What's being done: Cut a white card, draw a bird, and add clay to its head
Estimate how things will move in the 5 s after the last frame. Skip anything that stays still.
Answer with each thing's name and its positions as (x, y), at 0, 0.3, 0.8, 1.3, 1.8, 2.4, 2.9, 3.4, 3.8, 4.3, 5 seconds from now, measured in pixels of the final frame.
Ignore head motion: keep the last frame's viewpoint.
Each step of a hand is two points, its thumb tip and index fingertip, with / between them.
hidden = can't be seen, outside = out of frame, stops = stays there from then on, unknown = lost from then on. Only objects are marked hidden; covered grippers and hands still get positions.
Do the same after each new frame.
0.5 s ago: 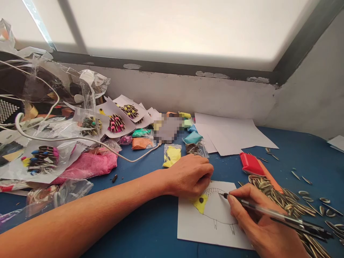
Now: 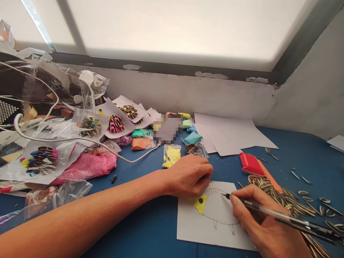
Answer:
black ballpoint pen: (282, 218) (278, 215) (280, 216) (283, 217) (279, 217) (287, 220) (291, 223) (284, 221) (282, 220) (286, 223) (288, 224)
right hand: (230, 196)/(231, 204) (230, 196)/(229, 202) (230, 198)/(230, 206) (232, 196)/(236, 204) (231, 196)/(234, 205) (233, 196)/(236, 206) (238, 199)/(239, 209) (236, 200)/(237, 207) (236, 198)/(235, 206) (238, 199)/(237, 207) (238, 198)/(240, 208)

